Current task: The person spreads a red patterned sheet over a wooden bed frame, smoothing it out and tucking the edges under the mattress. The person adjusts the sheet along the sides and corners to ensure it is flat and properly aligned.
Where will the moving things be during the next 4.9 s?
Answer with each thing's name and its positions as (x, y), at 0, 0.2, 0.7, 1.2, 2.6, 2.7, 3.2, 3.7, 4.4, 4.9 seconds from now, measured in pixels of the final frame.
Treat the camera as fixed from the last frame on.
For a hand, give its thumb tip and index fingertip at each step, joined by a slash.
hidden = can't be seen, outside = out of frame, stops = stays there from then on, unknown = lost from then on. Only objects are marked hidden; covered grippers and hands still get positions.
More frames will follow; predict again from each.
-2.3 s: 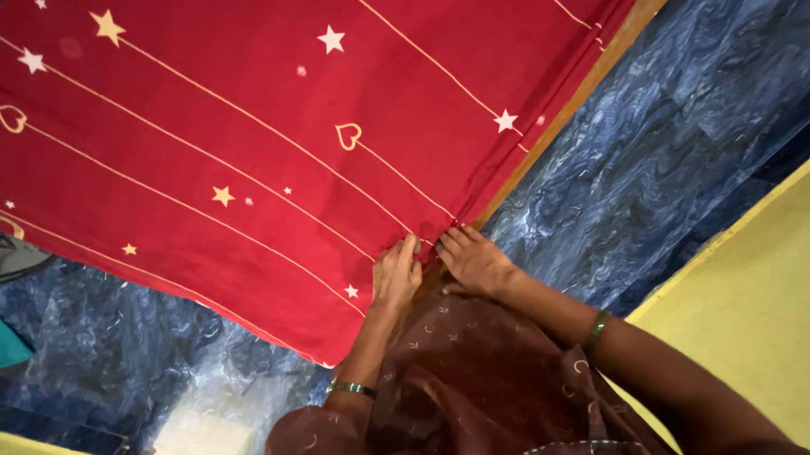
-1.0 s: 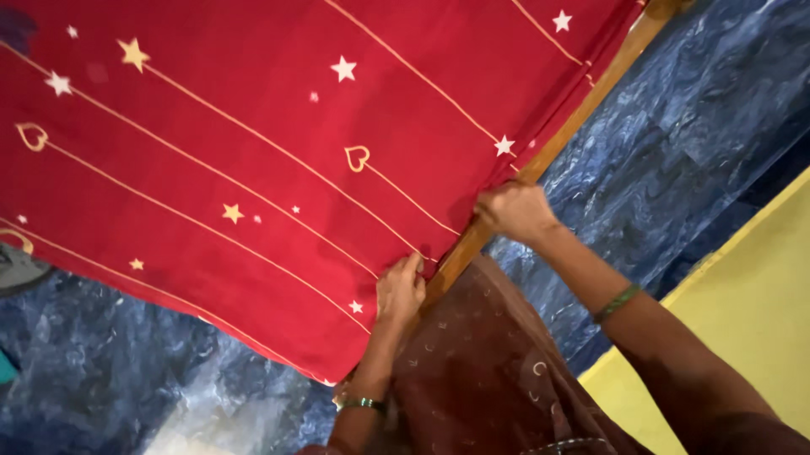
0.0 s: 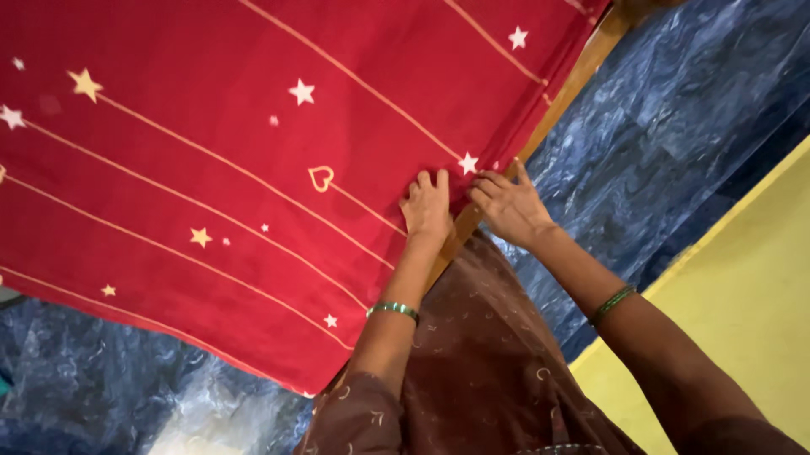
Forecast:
red patterned bed sheet: (259, 158) (258, 143) (277, 125) (294, 113) (299, 90) (304, 90) (310, 74) (307, 44) outside outside
left hand: (445, 211)/(441, 173) (449, 216)/(439, 177) (470, 176)/(450, 143) (464, 177)/(458, 139) (481, 165)/(453, 126) (482, 163)/(451, 124) (478, 159)/(451, 122) (476, 159)/(450, 123) (523, 83)/(506, 57) outside
right hand: (486, 206)/(475, 188) (492, 180)/(496, 155) (499, 167)/(496, 145) (495, 163)/(511, 132) (503, 156)/(511, 122) (513, 145)/(515, 124) (534, 100)/(548, 61) (572, 48)/(579, 41) (580, 24)/(599, 14) outside

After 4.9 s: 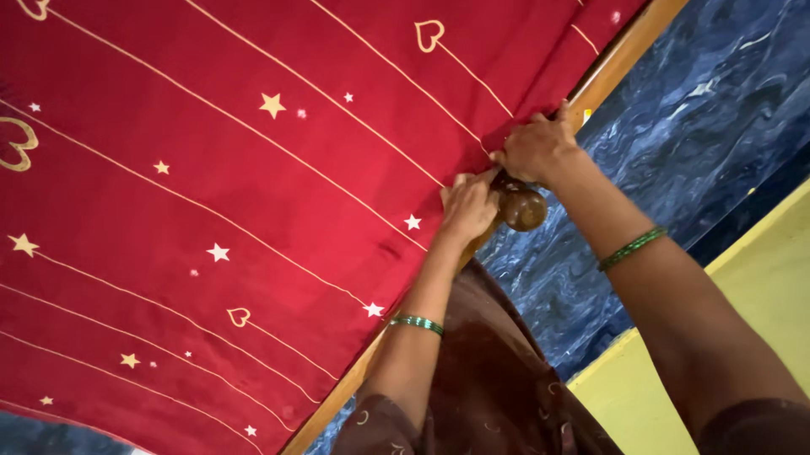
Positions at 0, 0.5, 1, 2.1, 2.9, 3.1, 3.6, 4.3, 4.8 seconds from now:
red patterned bed sheet: (253, 190) (269, 188) (284, 189) (266, 166) (311, 146) (322, 131) (356, 111) (393, 80) (395, 50)
left hand: (493, 196)/(494, 165) (494, 174)/(501, 143) (523, 134)/(514, 118) (488, 201)/(492, 178) (509, 99)/(512, 89) (533, 106)/(521, 69) (535, 99)/(529, 46) (546, 103)/(525, 42) (552, 102)/(521, 39)
right hand: (494, 157)/(516, 152) (547, 122)/(553, 120) (533, 129)/(544, 125) (519, 167)/(513, 153) (569, 102)/(578, 84) (556, 127)/(574, 80) (588, 91)/(588, 63) (656, 47)/(653, 0) (645, 42)/(638, 6)

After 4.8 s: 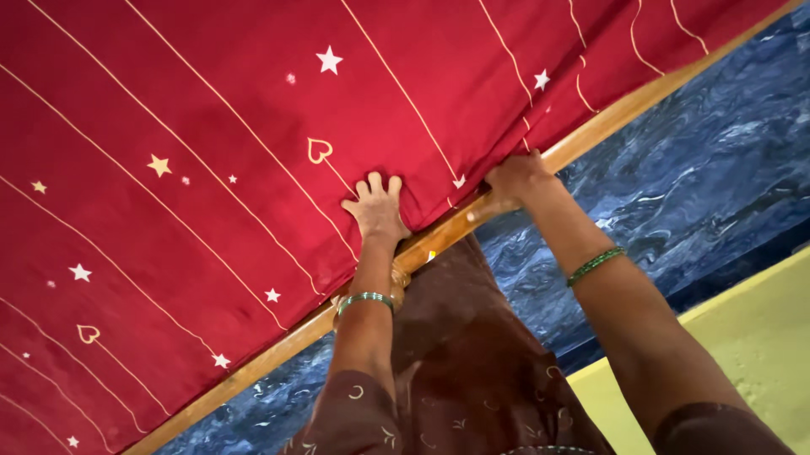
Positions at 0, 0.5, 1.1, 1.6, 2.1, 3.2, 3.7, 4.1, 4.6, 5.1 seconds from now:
red patterned bed sheet: (272, 164) (281, 157) (299, 124) (310, 124) (323, 119) (384, 121) (386, 99) (395, 91) (413, 77) (420, 39)
left hand: (406, 237)/(393, 179) (406, 235)/(394, 180) (458, 191)/(451, 147) (459, 185)/(463, 138) (475, 181)/(457, 130) (570, 169)/(539, 148) (566, 178)/(531, 149) (575, 171)/(541, 141) (668, 103)/(618, 93) (655, 80)/(629, 86)
right hand: (475, 221)/(489, 184) (470, 199)/(475, 178) (502, 193)/(496, 169) (492, 202)/(512, 162) (516, 164)/(519, 153) (580, 152)/(590, 117) (621, 110)/(613, 101) (666, 57)/(660, 43) (711, 53)/(713, 35) (659, 88)/(675, 50)

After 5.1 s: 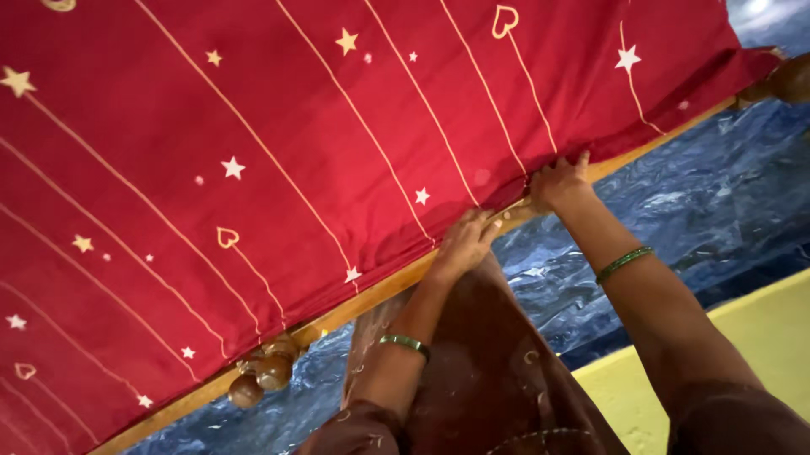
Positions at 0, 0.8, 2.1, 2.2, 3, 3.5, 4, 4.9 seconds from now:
red patterned bed sheet: (310, 158) (334, 133) (379, 116) (377, 113) (399, 76) (394, 28) (396, 31) (392, 68)
left hand: (498, 220)/(491, 211) (532, 220)/(503, 219) (551, 183)/(544, 170) (542, 186)/(540, 163) (536, 177)/(558, 162) (623, 149)/(622, 132) (637, 155)/(611, 128) (646, 162)/(635, 166)
right hand: (512, 218)/(538, 180) (549, 184)/(582, 157) (654, 129)/(680, 106) (651, 129)/(678, 111) (745, 58)/(728, 52) (784, 57)/(750, 43) (733, 64)/(739, 68) (769, 45)/(760, 45)

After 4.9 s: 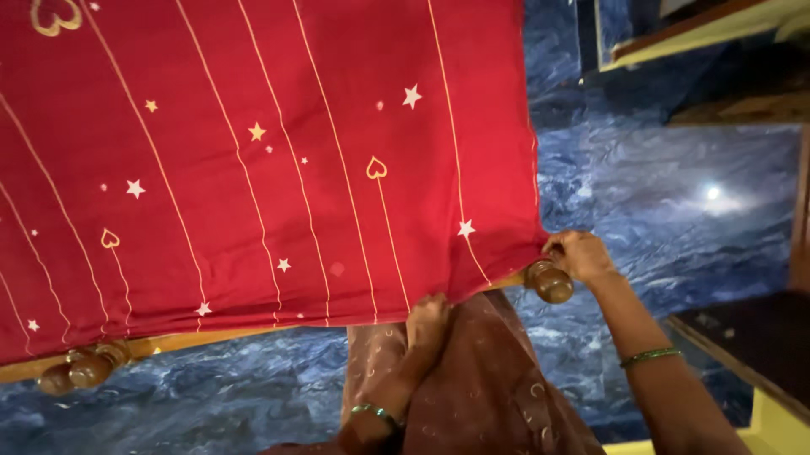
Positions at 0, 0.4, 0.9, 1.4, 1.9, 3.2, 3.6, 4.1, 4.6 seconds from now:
red patterned bed sheet: (272, 164) (194, 133) outside outside outside (20, 181) (27, 202) (44, 220) (71, 229)
left hand: (448, 304)/(442, 303) (455, 300)/(450, 293) (400, 314)/(391, 306) (399, 340)/(396, 332) (384, 325)/(384, 317) (315, 354)/(325, 332) (320, 350)/(326, 340) (334, 335)/(337, 325) (292, 361)/(308, 344)
right hand: (553, 250)/(549, 248) (576, 274)/(565, 263) (612, 283)/(600, 273) (607, 317)/(597, 300) (466, 346)/(444, 324) (582, 296)/(615, 285) (573, 298)/(609, 282) (448, 314)/(435, 330) (322, 337)/(321, 332)

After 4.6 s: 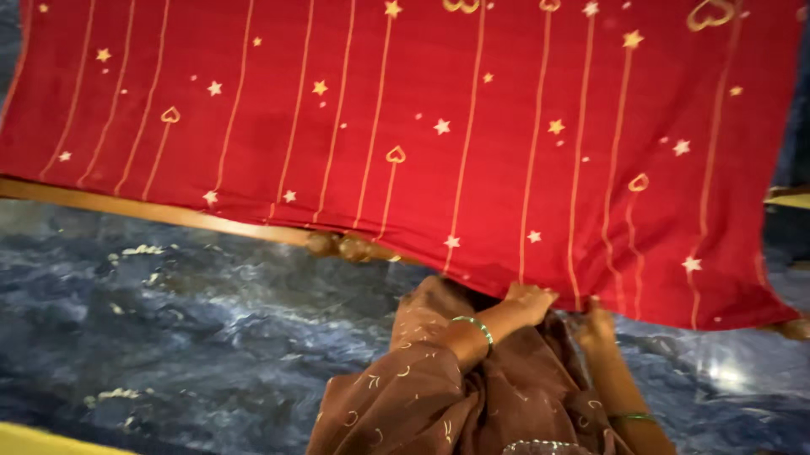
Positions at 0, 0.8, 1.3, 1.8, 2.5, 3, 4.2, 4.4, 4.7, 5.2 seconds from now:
red patterned bed sheet: (411, 133) (431, 144) (406, 116) (411, 147) (410, 157) (410, 161) (410, 157) (408, 160) (423, 146) (428, 147)
left hand: (541, 306)/(555, 297) (422, 284)/(421, 284) (449, 286)/(449, 281) (397, 229)/(400, 230) (404, 234)/(428, 220) (402, 225)/(418, 207) (379, 214)/(411, 191) (380, 214)/(412, 195) (382, 220)/(413, 194) (383, 211)/(412, 192)
right hand: (595, 288)/(579, 289) (608, 290)/(593, 288) (615, 302)/(601, 292) (473, 296)/(480, 289) (430, 255)/(432, 243) (388, 251)/(415, 243) (382, 247)/(406, 239) (376, 247)/(402, 245) (404, 240)/(415, 227) (466, 260)/(498, 257)

